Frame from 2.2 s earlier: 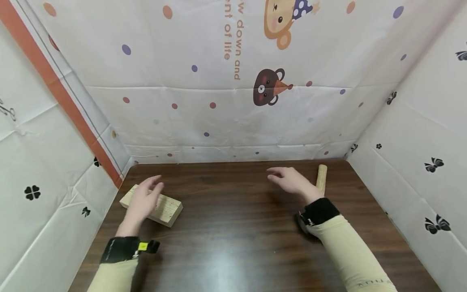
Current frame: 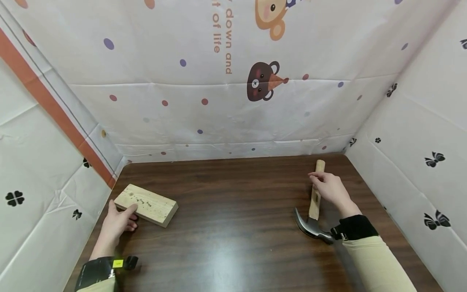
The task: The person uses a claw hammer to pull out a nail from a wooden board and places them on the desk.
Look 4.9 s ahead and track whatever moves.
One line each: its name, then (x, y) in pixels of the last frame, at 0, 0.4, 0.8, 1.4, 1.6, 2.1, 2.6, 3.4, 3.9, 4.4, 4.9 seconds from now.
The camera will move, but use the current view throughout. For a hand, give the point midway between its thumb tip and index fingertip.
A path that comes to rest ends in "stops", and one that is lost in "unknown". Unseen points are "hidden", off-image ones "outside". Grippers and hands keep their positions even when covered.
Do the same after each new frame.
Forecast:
wooden board: (147, 204) (158, 202) (183, 198) (208, 199) (220, 199) (233, 198) stops
claw hammer with wooden handle: (314, 204) (314, 204) (314, 204) (314, 204) (314, 204) (314, 204) (314, 204) (302, 205) (289, 200) (281, 207) hidden
small metal nail: (149, 204) (160, 201) (185, 199) (209, 198) (221, 199) (232, 198) stops
small metal nail: (142, 200) (154, 198) (179, 194) (204, 193) (217, 193) (230, 190) stops
left hand: (119, 203) (134, 198) (162, 191) (190, 187) (203, 185) (220, 182) (213, 178) (208, 179) (208, 177) (210, 176) (239, 176)
right hand: (313, 175) (306, 176) (294, 182) (277, 190) stops

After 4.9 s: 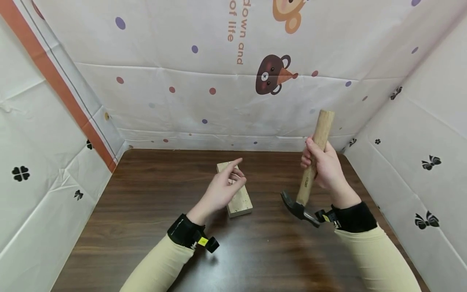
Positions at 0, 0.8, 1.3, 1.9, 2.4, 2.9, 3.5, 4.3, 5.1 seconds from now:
claw hammer with wooden handle: (309, 174) (284, 168) (275, 167) (256, 166) (249, 164) (247, 163) (249, 161) stops
left hand: (243, 168) (225, 164) (229, 167) stops
right hand: (311, 141) (287, 148) (266, 146) (241, 139) (232, 135) (230, 134) (233, 132) (234, 135) (239, 134)

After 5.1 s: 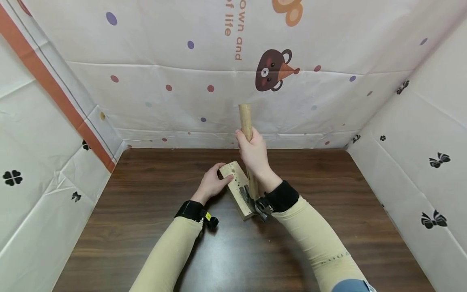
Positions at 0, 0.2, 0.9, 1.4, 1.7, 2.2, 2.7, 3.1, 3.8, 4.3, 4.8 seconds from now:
claw hammer with wooden handle: (251, 165) (248, 164) (243, 165) (247, 162) (249, 163) (255, 167) (270, 173) (273, 177) (279, 175) (282, 174) (283, 174)
right hand: (238, 133) (232, 134) (225, 135) (233, 131) (236, 133) (249, 138) (272, 152) (277, 161) (285, 158) stops

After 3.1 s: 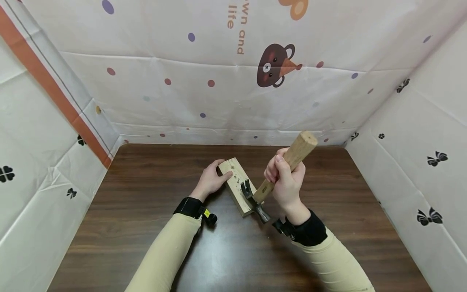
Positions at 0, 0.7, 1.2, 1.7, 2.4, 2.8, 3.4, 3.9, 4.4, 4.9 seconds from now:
claw hammer with wooden handle: (276, 175) (282, 173) (285, 172) (286, 173) (283, 175) (282, 176) stops
small metal nail: hidden (247, 179) (243, 179) (243, 182) (233, 175) (178, 173) (157, 184) stops
left hand: (229, 166) (230, 163) (245, 182) (244, 187) (231, 176) (179, 177) (156, 188) stops
right hand: (280, 158) (288, 156) (292, 156) (292, 157) (287, 158) stops

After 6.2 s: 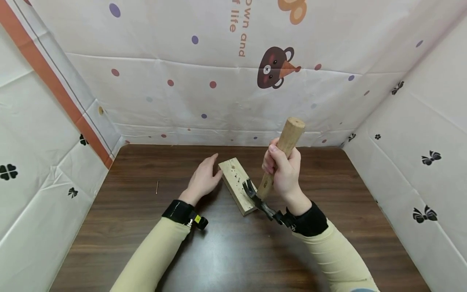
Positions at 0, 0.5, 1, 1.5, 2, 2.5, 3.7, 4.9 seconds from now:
claw hammer with wooden handle: (272, 168) (272, 167) (258, 162) (252, 159) (248, 158) (245, 158) (245, 156) (252, 160)
right hand: (274, 149) (268, 145) (249, 133) (239, 128) (233, 126) (228, 125) (231, 125) (242, 132)

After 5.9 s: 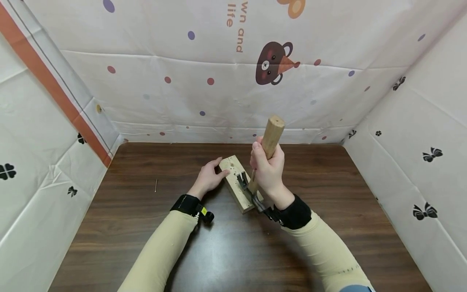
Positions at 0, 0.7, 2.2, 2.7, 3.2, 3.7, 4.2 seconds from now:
claw hammer with wooden handle: (260, 166) (271, 173) (276, 177) (280, 176) stops
left hand: (226, 164) (226, 164) (236, 174) (242, 183) (241, 184) (241, 183) (239, 179)
right hand: (257, 145) (272, 158) (278, 164) (285, 164) stops

